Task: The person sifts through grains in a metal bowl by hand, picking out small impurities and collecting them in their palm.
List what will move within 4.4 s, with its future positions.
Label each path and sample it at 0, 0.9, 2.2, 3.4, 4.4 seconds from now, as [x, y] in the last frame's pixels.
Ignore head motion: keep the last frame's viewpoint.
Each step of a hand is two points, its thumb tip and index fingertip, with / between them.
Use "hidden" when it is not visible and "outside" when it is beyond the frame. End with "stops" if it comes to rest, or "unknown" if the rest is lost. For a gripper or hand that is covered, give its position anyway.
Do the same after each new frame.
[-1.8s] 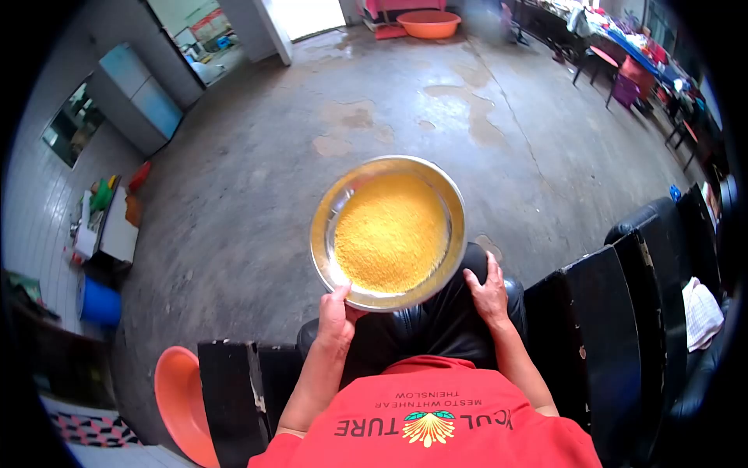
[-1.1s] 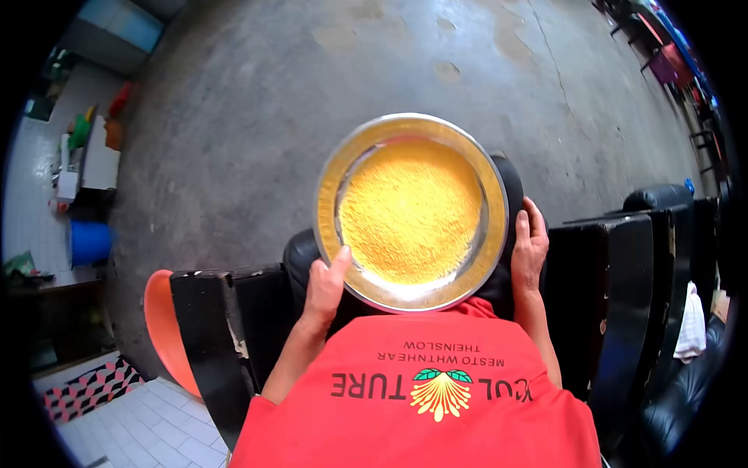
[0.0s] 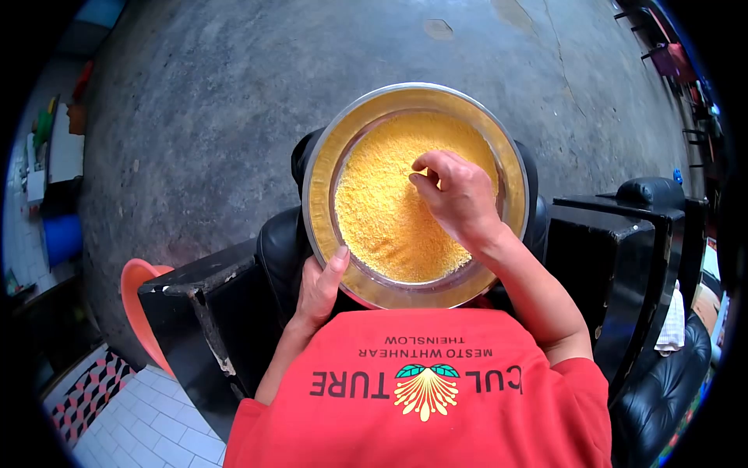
left hand: [342, 247]/[352, 236] [284, 230]/[298, 226] [304, 223]/[296, 203] [317, 184]/[392, 158] unknown
right hand: [419, 176]/[421, 171] [415, 174]/[418, 168] [350, 161]/[350, 155] [387, 246]/[380, 236] [387, 282]/[370, 243]

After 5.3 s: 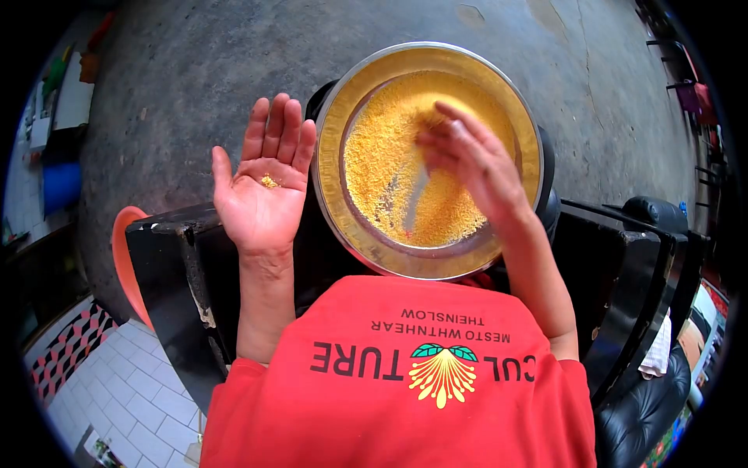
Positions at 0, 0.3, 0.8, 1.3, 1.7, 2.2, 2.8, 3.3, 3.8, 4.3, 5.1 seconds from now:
small clump of grain impurities: [269, 181] [270, 182] [276, 187] [283, 191] stops
right hand: [455, 122]/[436, 107] [451, 214]/[427, 217] [490, 164]/[467, 167] [386, 199]/[363, 201] [438, 77]/[416, 72] [418, 197]/[411, 151] [406, 269]/[395, 235] [400, 223]/[392, 209] [448, 209]/[443, 188] [448, 216]/[439, 193] [440, 214]/[428, 187]

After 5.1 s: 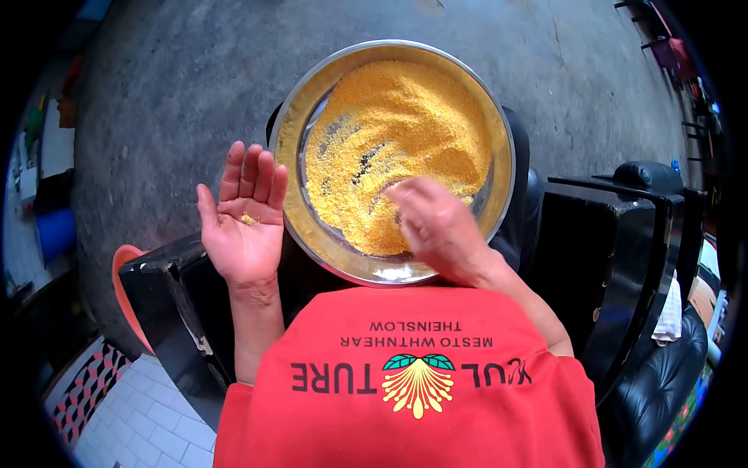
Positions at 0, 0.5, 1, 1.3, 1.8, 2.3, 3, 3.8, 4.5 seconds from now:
small clump of grain impurities: [248, 219] [248, 219] [247, 219] [246, 216] [245, 215] [244, 212] [245, 217] [296, 225] [230, 225]
left hand: [200, 186]/[238, 144] [201, 185]/[238, 144] [197, 186]/[235, 144] [200, 183]/[236, 141] [201, 182]/[236, 141] [202, 179]/[238, 138] [200, 183]/[234, 144] [238, 176]/[303, 133] [182, 193]/[199, 147]
right hand: [406, 218]/[390, 193] [416, 237]/[397, 219] [406, 244]/[388, 232] [387, 188]/[370, 157] [404, 172]/[388, 147] [368, 173]/[343, 153] [311, 162]/[316, 159] [309, 229]/[291, 219] [360, 163]/[354, 154]

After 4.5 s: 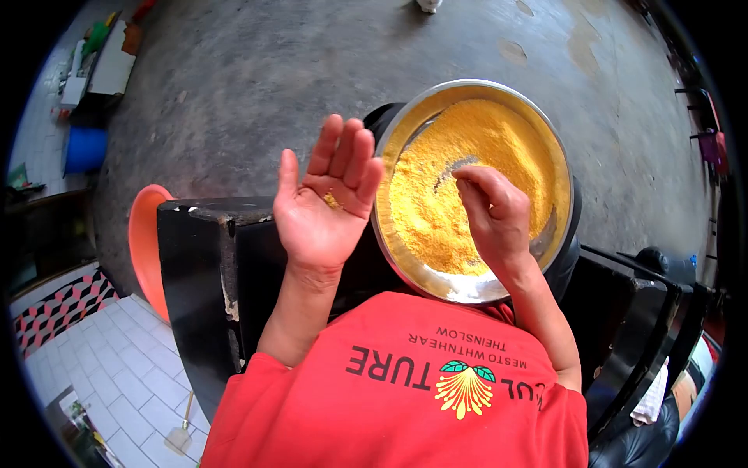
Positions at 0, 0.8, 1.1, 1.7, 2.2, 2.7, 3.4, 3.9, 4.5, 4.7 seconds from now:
small clump of grain impurities: [331, 200] [341, 186] [341, 189] [342, 189] [343, 190] [351, 191] [349, 190] [417, 218] [403, 226] [384, 224]
left hand: [284, 152]/[331, 115] [294, 142]/[348, 110] [299, 143]/[351, 114] unknown
right hand: [462, 186]/[462, 177] [473, 163]/[466, 139] [432, 244]/[415, 228] [475, 199]/[470, 159] [470, 280]/[451, 262] [514, 242]/[526, 200] [494, 234]/[496, 222] [504, 229]/[508, 223] [484, 272]/[489, 266] [506, 246]/[506, 238]

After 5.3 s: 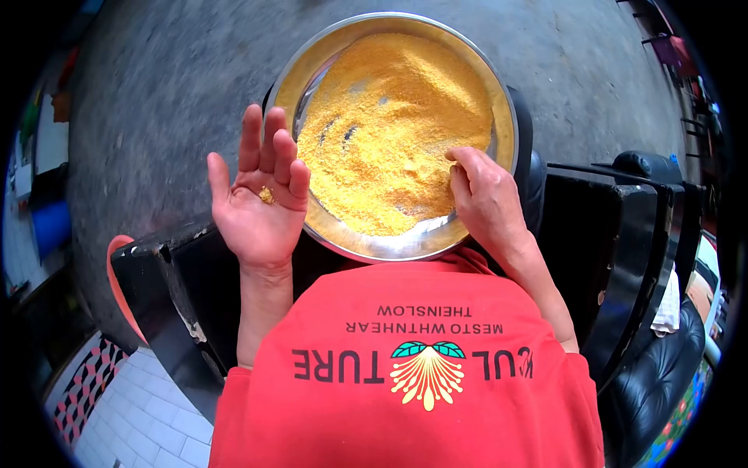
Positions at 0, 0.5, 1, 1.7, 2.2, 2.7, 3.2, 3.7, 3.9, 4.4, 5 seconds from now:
small clump of grain impurities: [265, 194] [260, 197] [259, 193] [260, 195] [260, 193] [263, 193] [294, 196] [326, 192] [292, 193] [307, 194] [341, 195]
left hand: [212, 157]/[249, 105] [202, 162]/[244, 110] [209, 156]/[246, 107] [209, 161]/[243, 112] [204, 157]/[245, 109] [211, 157]/[246, 110] [234, 151]/[295, 111] [278, 136]/[341, 106] [232, 145]/[284, 97] [253, 145]/[311, 106] [296, 137]/[364, 114]
right hand: [453, 171]/[449, 160] [430, 150]/[417, 127] [473, 156]/[470, 112] [479, 165]/[476, 121] [482, 175]/[481, 131] [404, 169]/[404, 160] [395, 161]/[397, 156] [452, 151]/[457, 142] [448, 190]/[453, 188] [439, 183]/[445, 183] [417, 179]/[411, 166]

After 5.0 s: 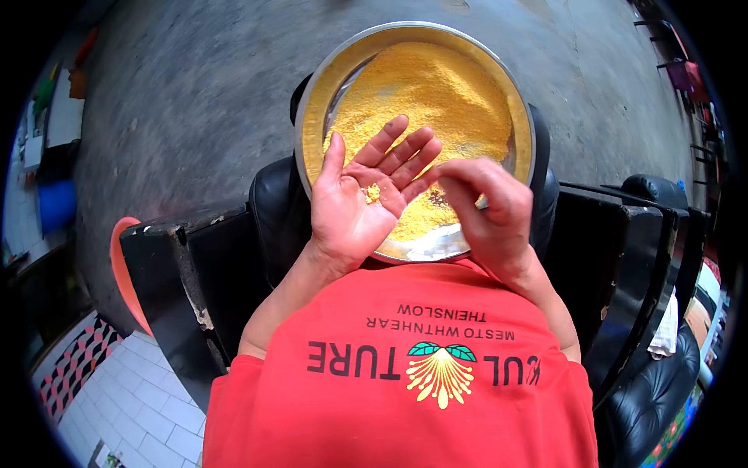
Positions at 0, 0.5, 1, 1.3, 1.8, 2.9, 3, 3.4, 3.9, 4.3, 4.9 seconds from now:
small clump of grain impurities: [372, 193] [246, 188] [275, 175] hidden hidden [279, 172] stops
left hand: [333, 132]/[400, 117] [195, 159]/[227, 105] [229, 137]/[268, 91] unknown
right hand: [446, 183]/[444, 170] [387, 207]/[366, 195] [468, 159]/[451, 120] [460, 214]/[446, 198] [460, 238]/[444, 225] [467, 164]/[455, 135] [444, 177]/[425, 154] [493, 147]/[483, 117] [422, 206]/[398, 189] [472, 177]/[472, 164] [476, 180]/[474, 171]

